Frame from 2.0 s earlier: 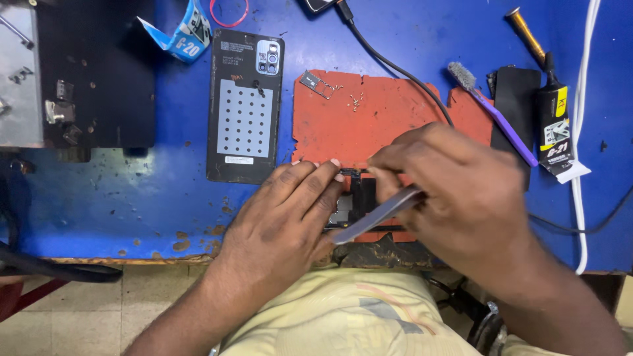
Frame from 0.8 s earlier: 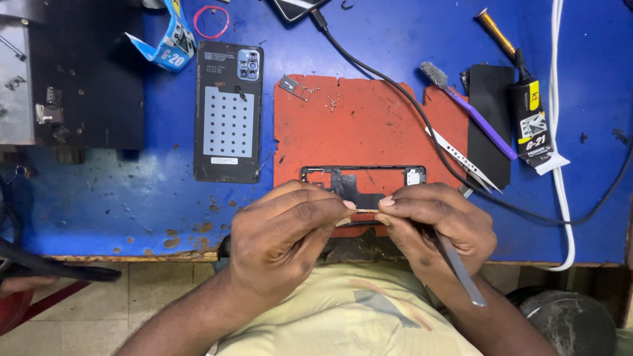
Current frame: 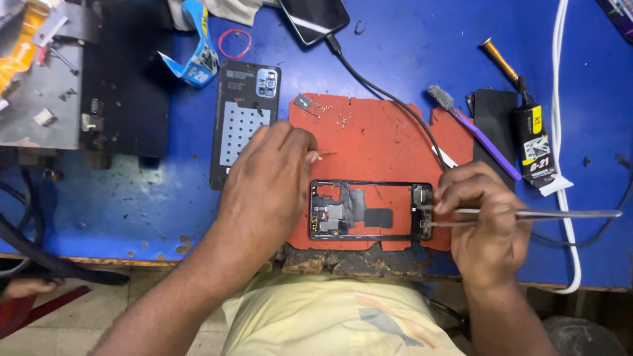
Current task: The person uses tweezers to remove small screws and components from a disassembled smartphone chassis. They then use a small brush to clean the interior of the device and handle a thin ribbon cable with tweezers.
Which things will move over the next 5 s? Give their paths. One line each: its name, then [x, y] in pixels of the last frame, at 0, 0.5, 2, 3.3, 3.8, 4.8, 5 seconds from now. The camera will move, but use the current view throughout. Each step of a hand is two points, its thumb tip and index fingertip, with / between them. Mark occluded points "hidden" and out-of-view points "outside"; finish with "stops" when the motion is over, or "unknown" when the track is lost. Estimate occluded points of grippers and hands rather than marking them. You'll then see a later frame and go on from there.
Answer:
plain metal tweezers: [524, 217] [449, 209] [437, 210] [414, 139] [411, 137] [446, 174] [436, 190]
left hand: [311, 157]/[311, 149] [352, 249]/[348, 203] [349, 254]/[346, 202] [339, 251]/[340, 190] [339, 251]/[340, 192] stops
right hand: [502, 202]/[448, 211] [401, 201]/[403, 192] [397, 206]/[398, 199] [395, 167]/[397, 144] [394, 164]/[396, 143] [407, 185]/[411, 176] [396, 205]/[399, 185]

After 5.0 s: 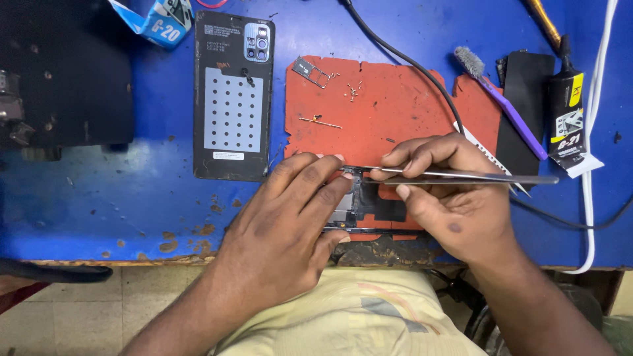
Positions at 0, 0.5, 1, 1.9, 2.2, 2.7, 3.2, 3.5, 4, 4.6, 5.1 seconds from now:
plain metal tweezers: [463, 178] [440, 201] [438, 200] [533, 135] [535, 127] [540, 109] stops
purple toothbrush: [502, 103] [502, 103] [502, 103] [502, 103] [505, 98] [470, 165] [402, 185] [410, 190] [394, 183] [427, 187] [433, 190]
right hand: [407, 189]/[412, 167] [394, 192]/[395, 185] [392, 190]/[391, 185] [530, 172]/[546, 149] [505, 127]/[514, 100] [474, 170]/[490, 153] [411, 197]/[415, 186] [421, 200]/[422, 188] [409, 200]/[412, 187] [432, 197]/[436, 189] [440, 208]/[446, 194]

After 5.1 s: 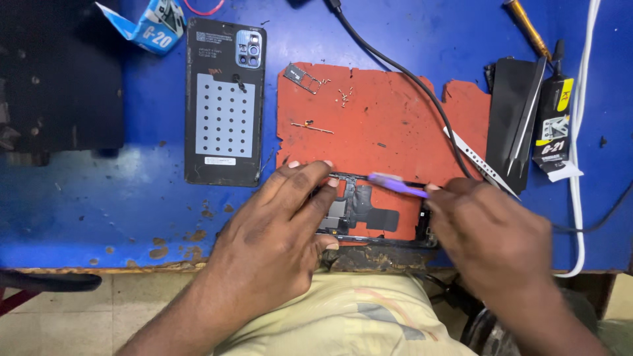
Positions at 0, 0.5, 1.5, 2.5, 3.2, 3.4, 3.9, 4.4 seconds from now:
purple toothbrush: [423, 194] [435, 183] [417, 183] [408, 182] [411, 186] [414, 187] [411, 189] [524, 129]
left hand: [326, 240]/[329, 187] [322, 245]/[336, 190] [314, 238]/[337, 191] [312, 237]/[338, 190] [317, 245]/[339, 192] [314, 242]/[338, 191] [309, 240]/[336, 190] [321, 243]/[337, 186]
right hand: [432, 211]/[438, 197] [452, 196]/[451, 175] [430, 203]/[428, 177] [427, 208]/[421, 180] [428, 209]/[423, 186] [427, 207]/[423, 186] [429, 217]/[424, 189] [521, 141]/[529, 131]

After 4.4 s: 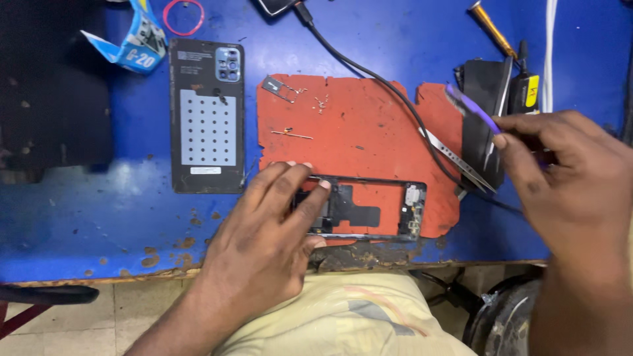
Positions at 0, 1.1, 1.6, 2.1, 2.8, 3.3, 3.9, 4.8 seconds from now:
perforated metal tweezers: [457, 161] [457, 161] [457, 161] [457, 161] [486, 156] [557, 79] [493, 112] [488, 143]
purple toothbrush: [491, 123] [485, 162] [508, 160] [498, 156] [445, 97] stops
tiny black phone component: [359, 148] hidden hidden [381, 147] [373, 137] [358, 132] [360, 146] [375, 140]
left hand: [309, 243]/[321, 187] [354, 165]/[358, 154] [371, 148]/[385, 135] [373, 148]/[372, 152] [367, 135]/[364, 153] [352, 130]/[366, 127] [352, 141]/[354, 140] [362, 151]/[367, 137]
right hand: [496, 134]/[502, 124] [490, 177]/[497, 164] [511, 189]/[520, 181] [478, 173]/[484, 167] [495, 171]/[495, 153] [518, 97]/[533, 82] [451, 132]/[460, 122] [424, 152]/[455, 134]

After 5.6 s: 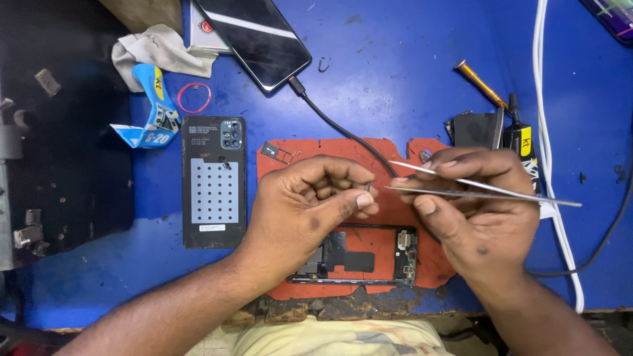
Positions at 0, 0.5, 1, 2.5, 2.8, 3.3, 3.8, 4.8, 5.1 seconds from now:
perforated metal tweezers: [485, 194] [484, 210] [476, 212] [474, 218] [474, 214] [476, 217] [490, 205] [471, 223] [467, 224]
left hand: [359, 193]/[366, 179] [360, 196]/[366, 187] [365, 198]/[371, 186] [363, 199]/[370, 185] [362, 199]/[369, 187] [364, 200]/[369, 188] [363, 197]/[368, 193] [364, 200]/[372, 184] [364, 200]/[373, 186]
right hand: [425, 195]/[450, 172] [430, 211]/[450, 196] [421, 208]/[440, 195] [410, 215]/[430, 203] [414, 206]/[432, 199] [415, 212]/[432, 202] [429, 201]/[453, 196] [411, 211]/[432, 202] [409, 211]/[430, 203]

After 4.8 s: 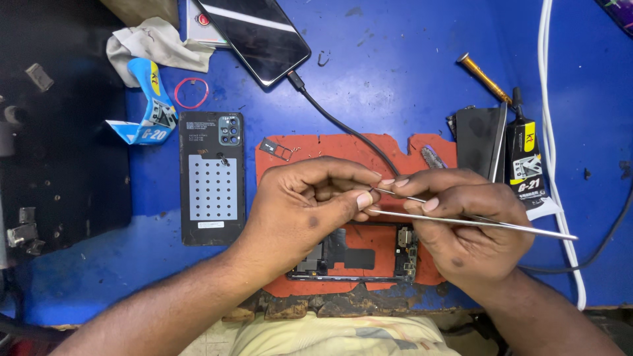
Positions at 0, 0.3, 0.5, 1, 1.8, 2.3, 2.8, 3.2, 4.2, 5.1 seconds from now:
perforated metal tweezers: [475, 222] [471, 222] [470, 221] [470, 223] [470, 225] [469, 221] [467, 223] [467, 224] [507, 198] [473, 241]
tiny black phone component: [373, 189] [374, 189] [373, 189] [373, 190] [372, 191] [373, 192] [370, 192] [370, 192] [351, 175] [380, 193]
left hand: [365, 197]/[374, 180] [365, 196]/[375, 182] [365, 198]/[373, 180] [366, 198]/[374, 183] [366, 199]/[372, 183] [365, 200]/[371, 183] [366, 199]/[370, 182] [365, 199]/[369, 181] [342, 167]/[348, 177] [370, 183]/[368, 198]
right hand: [413, 207]/[434, 199] [411, 207]/[433, 200] [409, 207]/[430, 199] [411, 208]/[429, 202] [411, 208]/[431, 203] [412, 207]/[433, 198] [410, 210]/[429, 202] [410, 211]/[427, 204] [447, 184]/[471, 175] [389, 202]/[433, 212]

